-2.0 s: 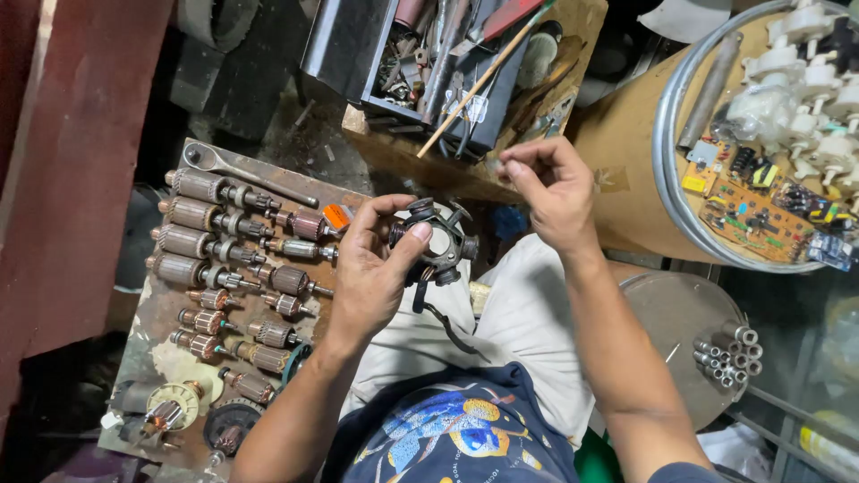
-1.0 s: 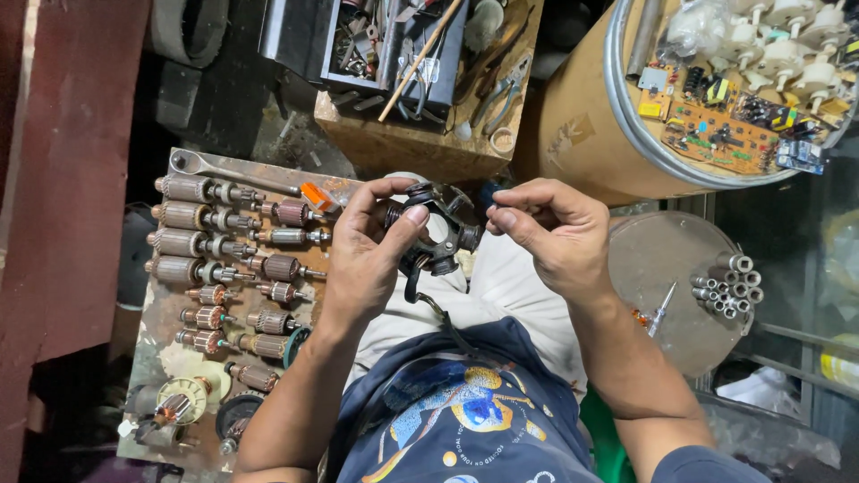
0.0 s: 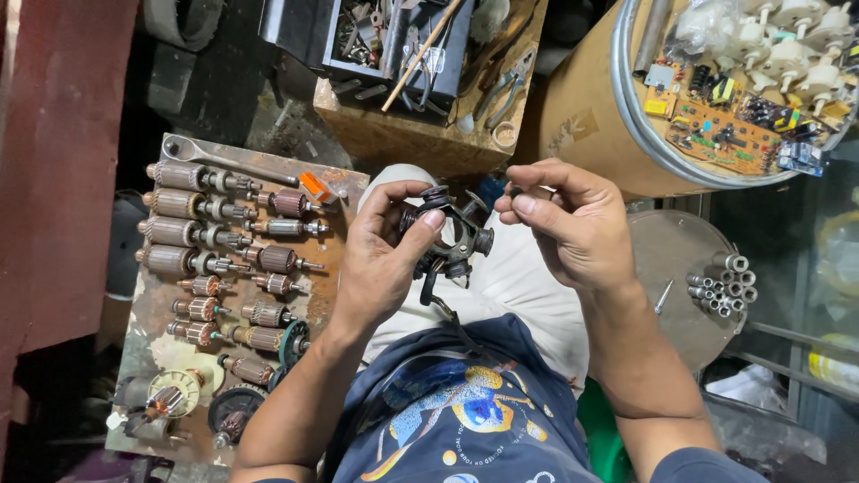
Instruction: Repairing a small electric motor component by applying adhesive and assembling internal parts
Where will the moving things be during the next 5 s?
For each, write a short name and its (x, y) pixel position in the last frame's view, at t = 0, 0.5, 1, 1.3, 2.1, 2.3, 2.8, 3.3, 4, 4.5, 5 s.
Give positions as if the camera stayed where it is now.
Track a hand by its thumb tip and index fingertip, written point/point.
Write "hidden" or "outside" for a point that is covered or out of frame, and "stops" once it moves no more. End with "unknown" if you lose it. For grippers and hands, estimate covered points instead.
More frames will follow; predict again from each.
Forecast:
black motor stator with wire lead: (447, 232) (445, 230) (434, 221) (443, 226) (493, 177) (505, 165) (460, 192) (449, 205) (456, 215) (453, 218) (447, 219)
small thin metal piece: (510, 189) (509, 192) (509, 184) (491, 192) (553, 188) (554, 179) (498, 220) (517, 229) (496, 219) (485, 216) (479, 214)
left hand: (441, 214)/(430, 184) (438, 209)/(427, 181) (440, 191)/(447, 178) (460, 199)/(474, 177) (350, 50)/(351, 23) (382, 191)/(396, 169) (420, 193)/(428, 144) (409, 208)/(423, 165) (422, 221)/(425, 173) (417, 220)/(422, 182) (411, 219)/(416, 183)
right hand: (521, 203)/(519, 174) (518, 195)/(518, 173) (522, 185)/(526, 174) (505, 198)/(506, 193) (568, 197)/(579, 178) (569, 188)/(585, 175) (505, 231)/(517, 214) (526, 235)/(530, 224) (509, 231)/(526, 185) (496, 226)/(497, 200) (494, 223)/(480, 206)

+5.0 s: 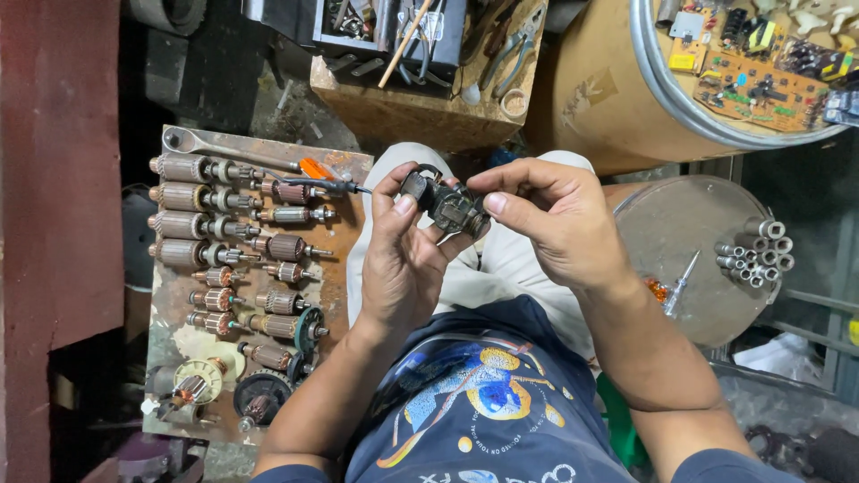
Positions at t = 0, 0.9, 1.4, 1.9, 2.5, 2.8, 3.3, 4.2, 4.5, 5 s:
right hand: (495, 206)/(480, 187) (500, 194)/(494, 179) (491, 213)/(496, 186) (487, 212)/(483, 203) (486, 204)/(495, 184) (491, 204)/(495, 185) (493, 222)/(493, 204) (497, 218)/(499, 196) (490, 213)/(487, 192) (485, 209)/(487, 190)

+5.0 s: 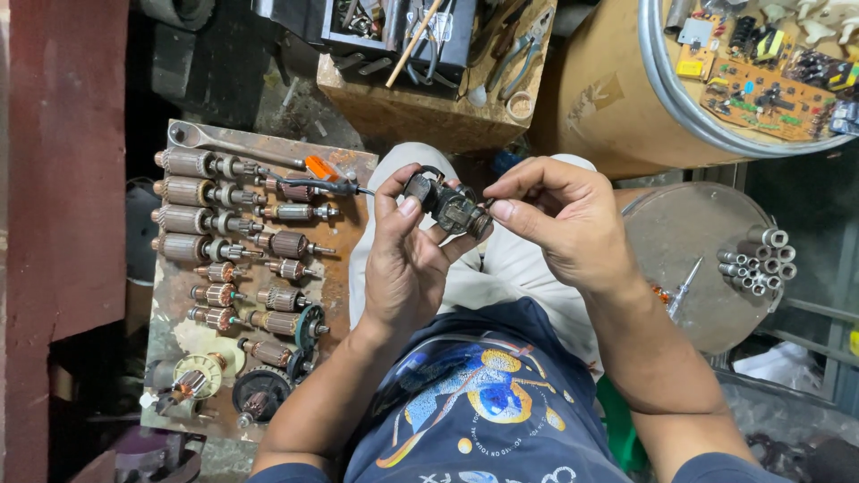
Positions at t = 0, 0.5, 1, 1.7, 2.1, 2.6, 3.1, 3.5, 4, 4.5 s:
black motor stator with wire lead: (447, 203) (449, 206) (453, 210) (458, 214) stops
left hand: (410, 201)/(410, 168) (416, 202)/(415, 171) (421, 203)/(422, 172) (424, 202)/(430, 172) (425, 202)/(431, 173) (427, 204)/(433, 172) (429, 206)/(431, 172) (428, 205)/(432, 172) (430, 205)/(432, 173) (435, 209)/(435, 174)

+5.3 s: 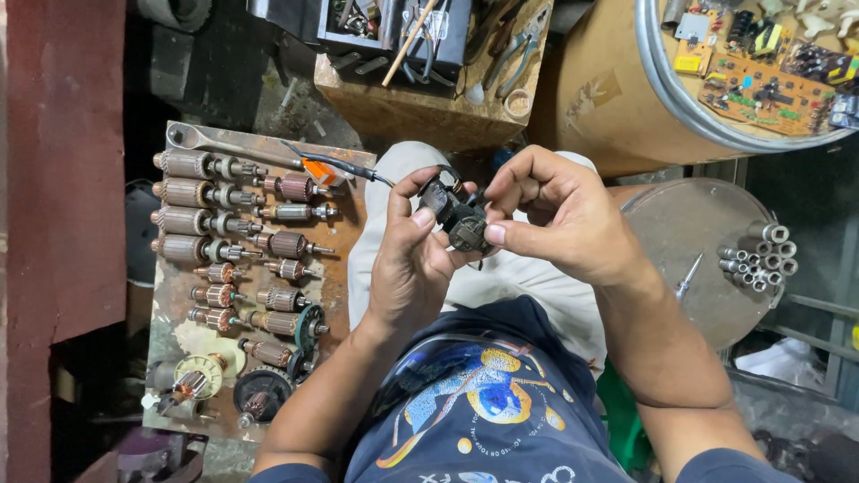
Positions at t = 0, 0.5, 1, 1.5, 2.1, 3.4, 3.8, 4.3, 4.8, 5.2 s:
black motor stator with wire lead: (455, 211) (457, 211) (453, 200) (446, 188) (442, 186) (442, 190) (449, 195) (459, 199) (478, 224) (476, 224)
small thin metal piece: hidden hidden hidden hidden hidden hidden hidden (532, 195) (510, 233) (496, 236)
left hand: (428, 212)/(430, 168) (433, 213)/(430, 171) (432, 214)/(423, 153) (423, 219)/(400, 148) (422, 217)/(392, 152) (412, 211)/(406, 157) (429, 224)/(408, 163) (425, 199)/(431, 144) (450, 252)/(478, 162) (447, 240)/(481, 164)
right hand: (493, 234)/(492, 192) (490, 233)/(492, 189) (496, 230)/(499, 212) (493, 234)/(494, 201) (475, 235)/(489, 189) (483, 231)/(480, 202) (495, 217)/(497, 212) (552, 198)/(553, 193) (520, 247)/(527, 234) (512, 253)/(505, 234)

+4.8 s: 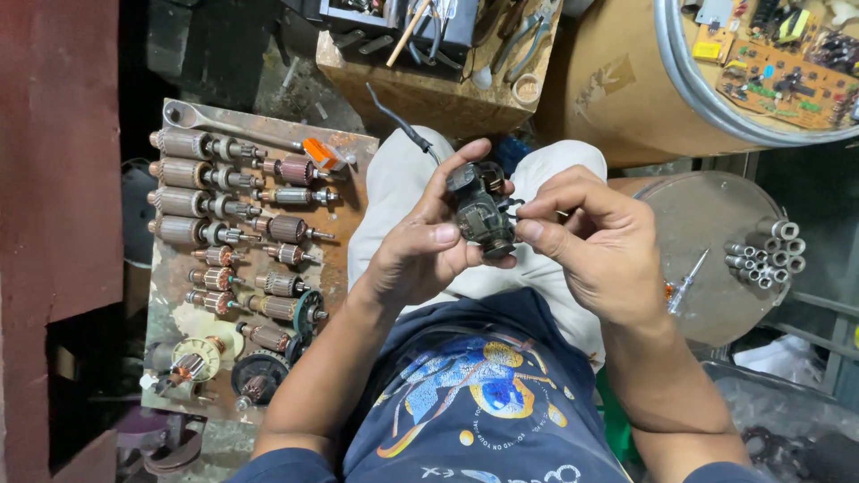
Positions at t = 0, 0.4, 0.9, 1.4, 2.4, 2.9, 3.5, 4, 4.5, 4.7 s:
left hand: (450, 237)/(482, 144) (448, 224)/(484, 146) (461, 224)/(481, 152) (463, 221)/(483, 154) (455, 215)/(468, 145) (455, 212)/(467, 143) (458, 216)/(467, 145) (463, 216)/(470, 145) (472, 216)/(471, 145) (472, 212)/(471, 147)
right hand: (523, 233)/(531, 219) (514, 239)/(508, 219) (514, 225)/(532, 198) (515, 219)/(538, 194) (516, 217)/(525, 196) (512, 222)/(515, 202) (516, 209)/(525, 193) (512, 211)/(531, 195) stops

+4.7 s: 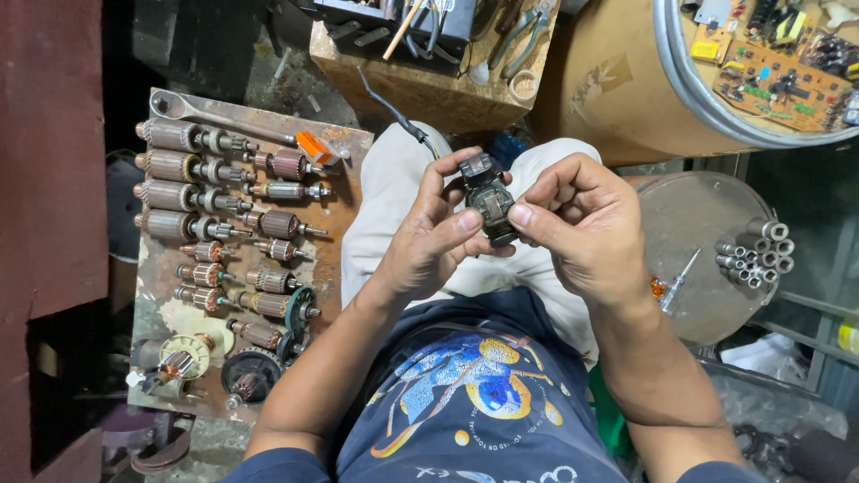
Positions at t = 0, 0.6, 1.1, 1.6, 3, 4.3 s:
black motor stator with wire lead: (489, 199) (488, 200) (488, 196) (508, 163) (482, 166) (487, 155)
left hand: (476, 215)/(475, 148) (481, 219)/(472, 149) (491, 221)/(470, 143) (517, 237)/(484, 86) (507, 261)/(416, 110) (499, 243)/(415, 102)
right hand: (516, 211)/(539, 197) (515, 214)/(552, 195) (517, 217)/(553, 196) (565, 230)/(620, 172) (572, 266)/(540, 187) (582, 221)/(567, 128)

